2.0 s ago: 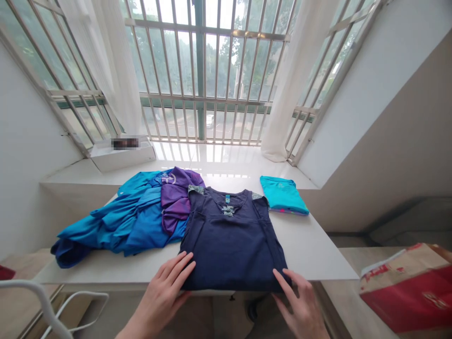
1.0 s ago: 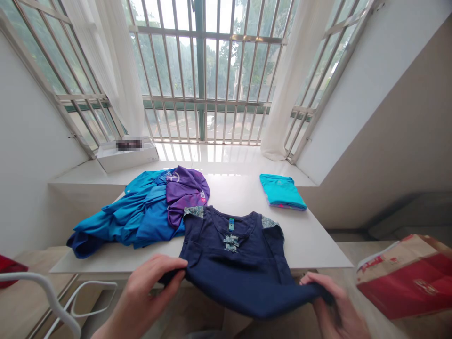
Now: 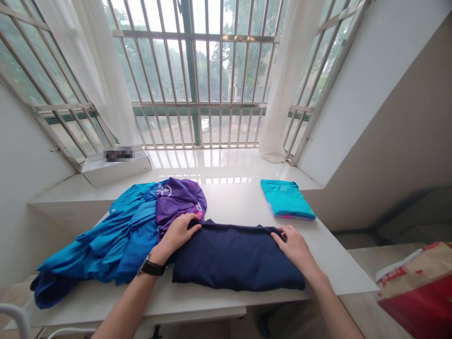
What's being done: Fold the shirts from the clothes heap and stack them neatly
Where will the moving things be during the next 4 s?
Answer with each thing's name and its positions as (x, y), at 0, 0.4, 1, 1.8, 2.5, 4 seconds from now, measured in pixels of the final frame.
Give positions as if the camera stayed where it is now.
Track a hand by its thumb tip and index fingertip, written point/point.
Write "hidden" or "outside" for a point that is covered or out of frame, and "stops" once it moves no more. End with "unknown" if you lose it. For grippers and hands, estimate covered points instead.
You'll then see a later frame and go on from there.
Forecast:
navy shirt with patterned shoulders: (237, 257) (249, 257) (249, 260) (253, 258) (247, 257) (249, 260)
left hand: (200, 224)/(200, 221) (210, 226)/(211, 228) (216, 222)/(214, 226) (213, 218)/(215, 217) (222, 244)/(222, 223) (202, 226)/(198, 231)
right hand: (273, 232)/(274, 232) (283, 231)/(284, 231) (282, 227)/(283, 229) (284, 228)/(288, 218) (272, 246)/(282, 229) (209, 221)/(207, 220)

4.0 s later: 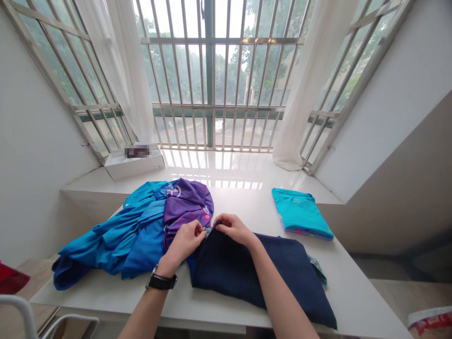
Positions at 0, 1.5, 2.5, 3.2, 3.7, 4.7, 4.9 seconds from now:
navy shirt with patterned shoulders: (254, 273) (259, 272) (255, 270) (254, 272) (258, 272) (252, 264) (253, 268)
left hand: (207, 231)/(203, 235) (302, 246)/(317, 251) (288, 247)/(298, 243) (285, 254)/(292, 255) (300, 246)/(300, 239) (223, 247)/(220, 226) (224, 295)/(226, 257)
right hand: (215, 227)/(213, 226) (355, 300)/(340, 288) (311, 261)/(310, 260) (296, 256)/(298, 251) unknown

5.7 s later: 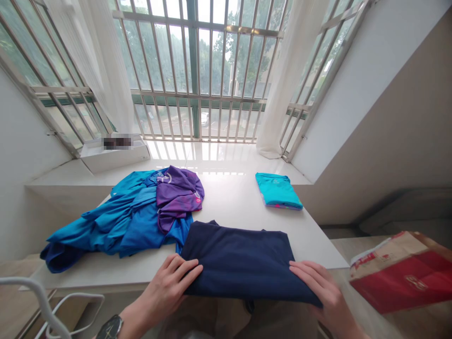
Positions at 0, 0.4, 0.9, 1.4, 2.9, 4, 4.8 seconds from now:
navy shirt with patterned shoulders: (242, 264) (259, 250) (248, 239) (245, 237) (225, 239) (229, 244) (226, 241)
left hand: (185, 282)/(203, 268) (199, 227)/(203, 227) (212, 218)/(212, 205) (221, 237)/(223, 221) (213, 213)/(210, 204) (224, 229)/(225, 212) (213, 235)/(208, 215)
right hand: (304, 290)/(291, 270) (316, 233)/(311, 235) (280, 217)/(280, 218) (266, 214)/(271, 209) (232, 206)/(236, 213) (230, 222)/(232, 209) (235, 228)/(240, 221)

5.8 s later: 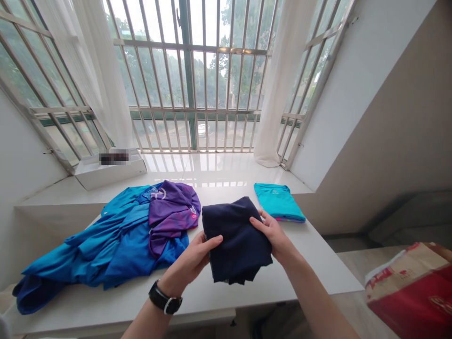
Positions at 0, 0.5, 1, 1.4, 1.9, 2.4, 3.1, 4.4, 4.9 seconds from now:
navy shirt with patterned shoulders: (235, 239) (282, 190) (280, 200) (279, 204) (276, 200) (278, 196) stops
purple jersey with pink striped sleeves: (173, 212) (173, 212) (173, 212) (173, 212) (173, 212) (173, 212) (181, 213) (225, 213) (229, 223)
left hand: (224, 236)/(226, 228) (274, 185)/(269, 184) (272, 189)/(266, 179) (276, 198)/(266, 187) (252, 237)/(252, 218) (193, 291)/(200, 270) (205, 234)/(207, 237) (189, 192)/(192, 194) (192, 198)/(196, 201)
right hand: (250, 217)/(249, 213) (290, 183)/(295, 182) (282, 185)/(283, 180) (274, 191)/(283, 187) (271, 192)/(284, 186) (266, 203)/(276, 196) (261, 206)/(262, 197) (258, 209)/(257, 207) (259, 200)/(256, 201)

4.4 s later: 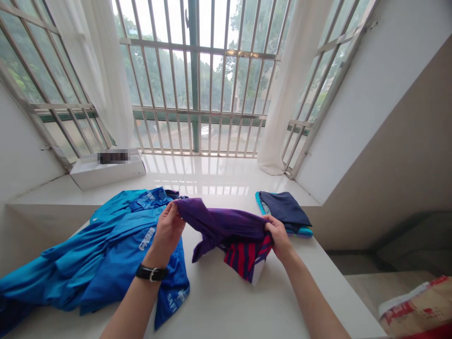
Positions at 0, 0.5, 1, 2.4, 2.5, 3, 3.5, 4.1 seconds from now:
purple jersey with pink striped sleeves: (225, 229) (228, 241) (224, 241) (204, 270) (209, 283) (203, 279) (196, 284) (197, 285)
left hand: (185, 205)/(189, 206) (188, 210)/(192, 213) (194, 213)/(195, 211) outside outside (259, 297)/(257, 267) (221, 273)/(220, 274) (219, 269)/(222, 247)
right hand: (262, 226)/(260, 223) (263, 217)/(259, 216) (258, 239)/(254, 234) (300, 270)/(289, 262) (303, 284)/(288, 272) (255, 276)/(250, 274) (249, 260)/(247, 254) (249, 261)/(248, 245)

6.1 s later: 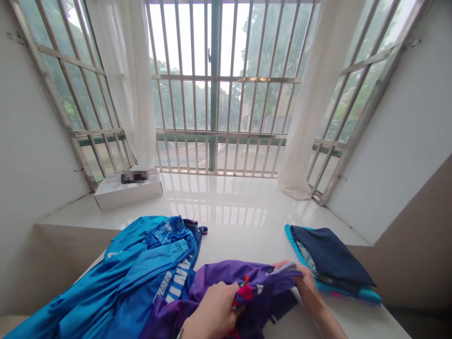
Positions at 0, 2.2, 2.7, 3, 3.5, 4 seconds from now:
purple jersey with pink striped sleeves: (237, 297) (304, 332) outside outside (255, 333) (243, 322)
left hand: (240, 304)/(242, 301) outside unknown
right hand: (286, 267)/(281, 278) (321, 267)/(309, 275) unknown

